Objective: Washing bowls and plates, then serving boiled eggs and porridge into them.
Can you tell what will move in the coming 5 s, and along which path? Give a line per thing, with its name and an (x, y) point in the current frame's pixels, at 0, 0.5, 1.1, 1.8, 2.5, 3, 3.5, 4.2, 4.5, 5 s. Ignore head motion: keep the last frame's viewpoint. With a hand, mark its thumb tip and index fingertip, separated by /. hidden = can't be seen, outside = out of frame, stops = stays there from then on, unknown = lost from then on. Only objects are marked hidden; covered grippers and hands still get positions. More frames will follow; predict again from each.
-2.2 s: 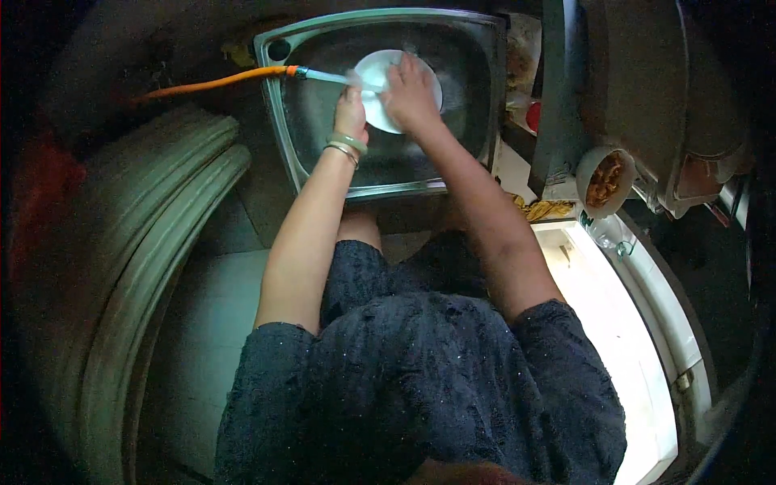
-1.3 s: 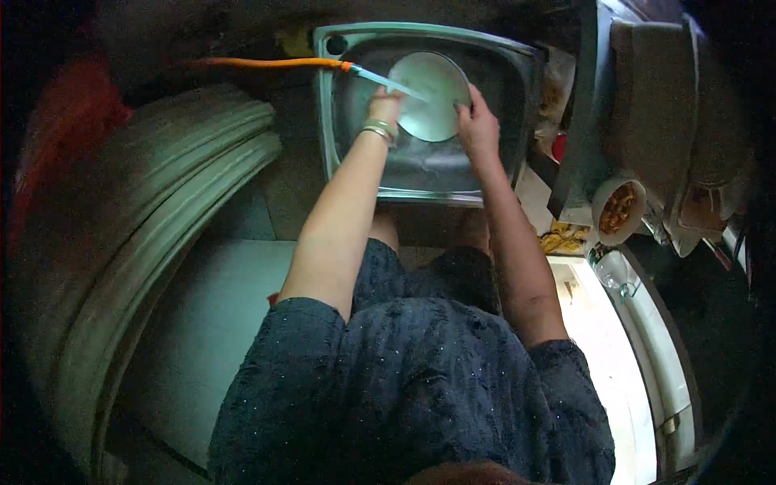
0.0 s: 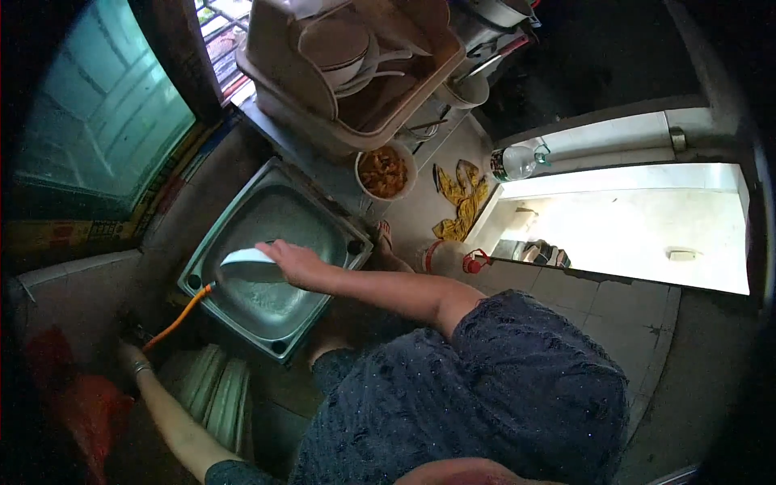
white dark-rimmed plate: (252, 263) (227, 314) (359, 357) (353, 267) (463, 189) (519, 105) (481, 64) (531, 92) (523, 70) (484, 108)
left hand: (129, 335)/(118, 335) (231, 342)/(220, 329) (267, 337)/(237, 326) (258, 310)/(224, 303) (292, 325)/(257, 327) (344, 298)/(320, 308) (396, 280)/(375, 282) (511, 130)/(493, 131) (528, 101)/(497, 79) (498, 125)/(462, 115)
right hand: (283, 266)/(261, 246) (264, 300)/(232, 292) (377, 318)/(363, 340) (381, 252)/(357, 216) (500, 187)/(472, 165) (539, 119)/(529, 110) (497, 76)/(492, 72) (550, 83)/(536, 77) (543, 53)/(521, 42) outside

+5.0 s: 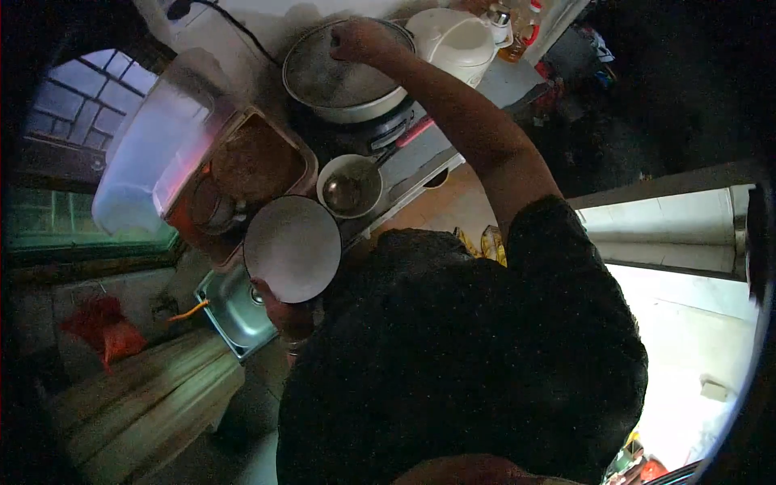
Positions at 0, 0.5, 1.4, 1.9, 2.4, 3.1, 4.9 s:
white dark-rimmed plate: (292, 249) (293, 247) (349, 215) (377, 196) (377, 194) (411, 156) (601, 316)
glass lid with black knob: (347, 61) (495, 44) (507, 93) (508, 90) (511, 88) (519, 89) hidden
left hand: (253, 281)/(263, 260) (257, 281)/(261, 261) (325, 228)/(307, 223) (355, 218)/(332, 215) (369, 218)/(336, 214) (399, 141)/(383, 133) (607, 297)/(599, 305)
right hand: (331, 53)/(339, 40) (501, 9)/(512, 4) (507, 89)/(511, 79) (508, 91)/(512, 78) (508, 84)/(512, 71) (510, 109)/(518, 96) (577, 321)/(574, 318)

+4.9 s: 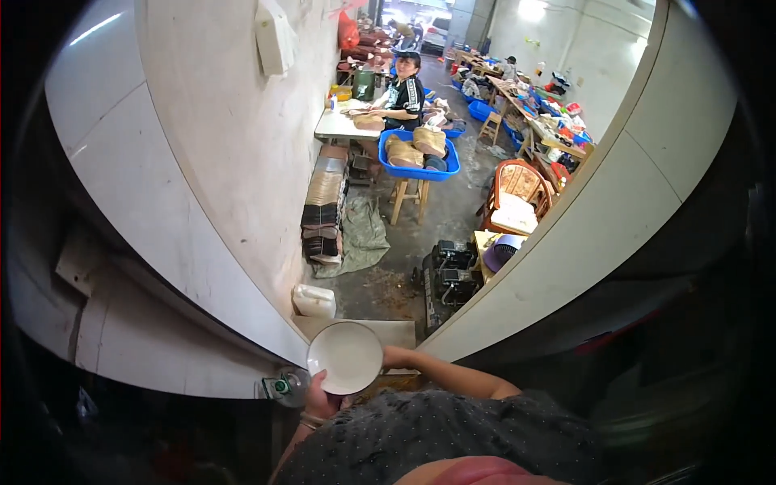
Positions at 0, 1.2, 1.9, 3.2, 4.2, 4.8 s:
white dark-rimmed plate: (346, 358) (385, 339) (407, 290) (425, 368) (473, 475) (457, 427)
left hand: (327, 372)/(339, 369) (364, 338)/(373, 342) (386, 288)/(392, 291) (410, 358)/(411, 361) (461, 461)/(468, 459) (454, 407)/(451, 415)
right hand: (370, 367)/(366, 365) (443, 409)/(445, 401) (438, 416)/(442, 414) (418, 448)/(420, 448) (443, 460)/(438, 457) (438, 458)/(432, 457)

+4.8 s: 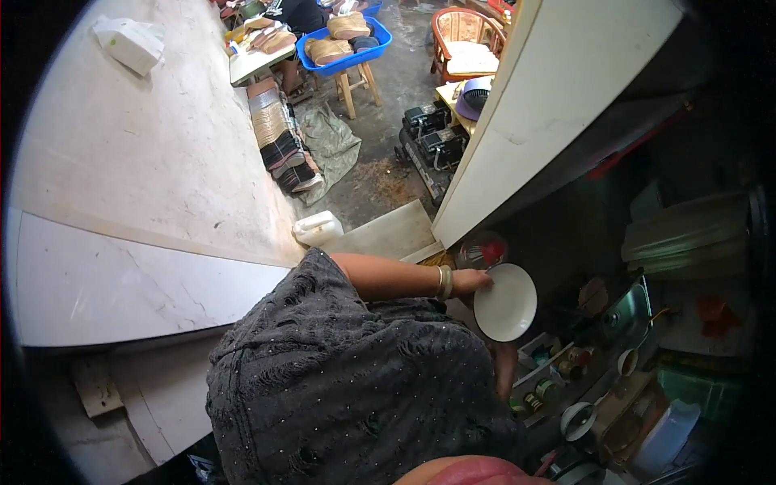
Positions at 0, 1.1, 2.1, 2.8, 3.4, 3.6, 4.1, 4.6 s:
white dark-rimmed plate: (504, 302) (374, 216) (492, 270) (534, 335) (537, 428) (550, 441) (556, 450) (577, 462)
left hand: (493, 282)/(493, 290) (357, 215)/(360, 216) (482, 250)/(489, 252) (535, 314)/(529, 316) (564, 415)/(551, 410) (578, 424)/(567, 421) (583, 431)/(572, 425) (601, 451)/(587, 447)
right hand: (499, 338)/(493, 338) (454, 246)/(455, 235) (484, 320)/(491, 313) (485, 374)/(490, 370) outside outside (566, 482)/(572, 483) outside

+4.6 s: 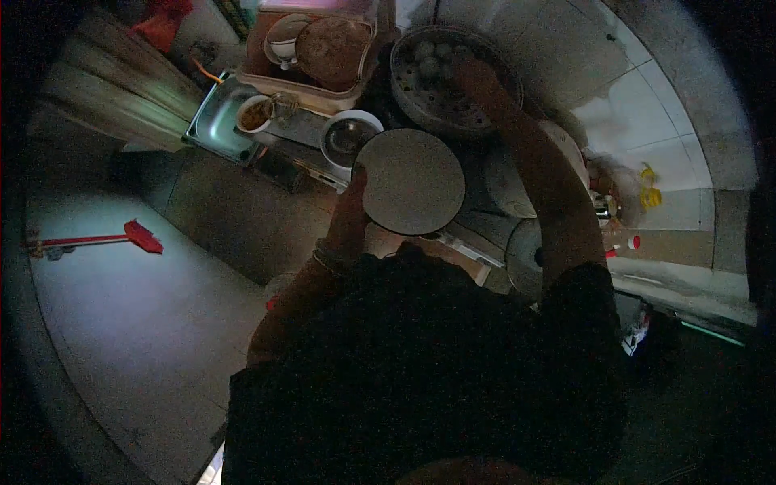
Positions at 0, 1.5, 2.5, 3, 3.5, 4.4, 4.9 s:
white dark-rimmed plate: (409, 182) (377, 176) (396, 179) (384, 174) (380, 169) (371, 165) (372, 161)
pale boiled egg: (462, 56) (347, 159) (371, 170) (378, 168) (378, 167) (366, 160) (368, 153)
pale boiled egg: (447, 69) (394, 159) (385, 151) (378, 145) (372, 146) (358, 144) (359, 139)
pale boiled egg: hidden hidden (411, 157) (400, 154) (397, 146) (385, 139) (387, 132)
pale boiled egg: (444, 51) (444, 51) (444, 51) (444, 51) (425, 92) (396, 161) (398, 150)
pale boiled egg: (429, 67) (429, 67) (429, 67) (429, 67) (429, 67) (400, 129) (380, 176)
left hand: (365, 170)/(377, 164) (325, 173)/(341, 167) (371, 184)/(366, 160) (337, 165)/(357, 163) (337, 169)/(344, 159) (346, 176)/(336, 152) (341, 170)/(333, 154)
right hand: (460, 77)/(462, 62) (449, 60)/(441, 44) (439, 194)/(424, 160) (475, 77)/(477, 64) (457, 85)/(463, 70) (430, 63)/(435, 51) (396, 192)/(392, 159)

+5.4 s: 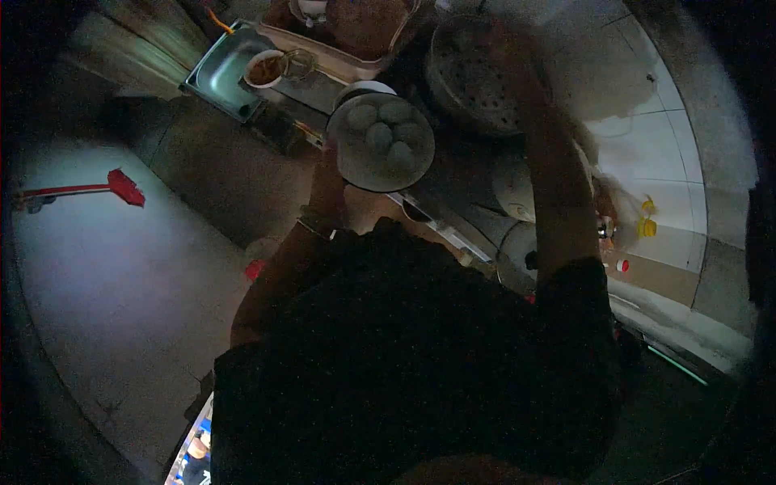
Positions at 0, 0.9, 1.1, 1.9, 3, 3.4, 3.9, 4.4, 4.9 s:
white dark-rimmed plate: (381, 142) (388, 138) (363, 155) (189, 131) (229, 95) (239, 97) (240, 96) (243, 97) (237, 94)
pale boiled egg: (380, 136) hidden hidden (188, 128) (231, 93) (240, 95) (239, 95) (243, 96) hidden
pale boiled egg: (363, 118) hidden hidden (180, 117) (236, 82) (245, 84) (245, 84) (248, 85) hidden
pale boiled egg: (395, 113) (377, 121) (374, 123) (195, 109) (242, 88) (251, 91) (250, 92) (254, 93) hidden
pale boiled egg: (410, 135) hidden hidden (202, 120) (232, 96) (241, 98) (240, 98) (243, 99) hidden
pale boiled egg: (400, 158) hidden hidden (197, 138) (225, 106) (234, 106) (234, 107) (237, 107) hidden
pale boiled egg: (434, 67) (364, 152) (329, 171) (177, 137) (222, 89) (232, 91) (233, 90) (236, 91) hidden
left hand: (328, 142)/(350, 136) (338, 146)/(355, 139) (310, 166)/(333, 155) (163, 138)/(181, 134) (180, 28)/(177, 20) (191, 25)/(193, 15) (197, 17)/(196, 13) (200, 70)/(201, 74) (241, 90)/(248, 78)
right hand: (475, 42)/(480, 39) (369, 162)/(360, 123) (336, 177)/(328, 148) (209, 137)/(211, 128) (226, 110)/(235, 108) (235, 111)/(243, 109) (236, 110)/(246, 107) (240, 111)/(251, 107) (236, 107)/(243, 104)

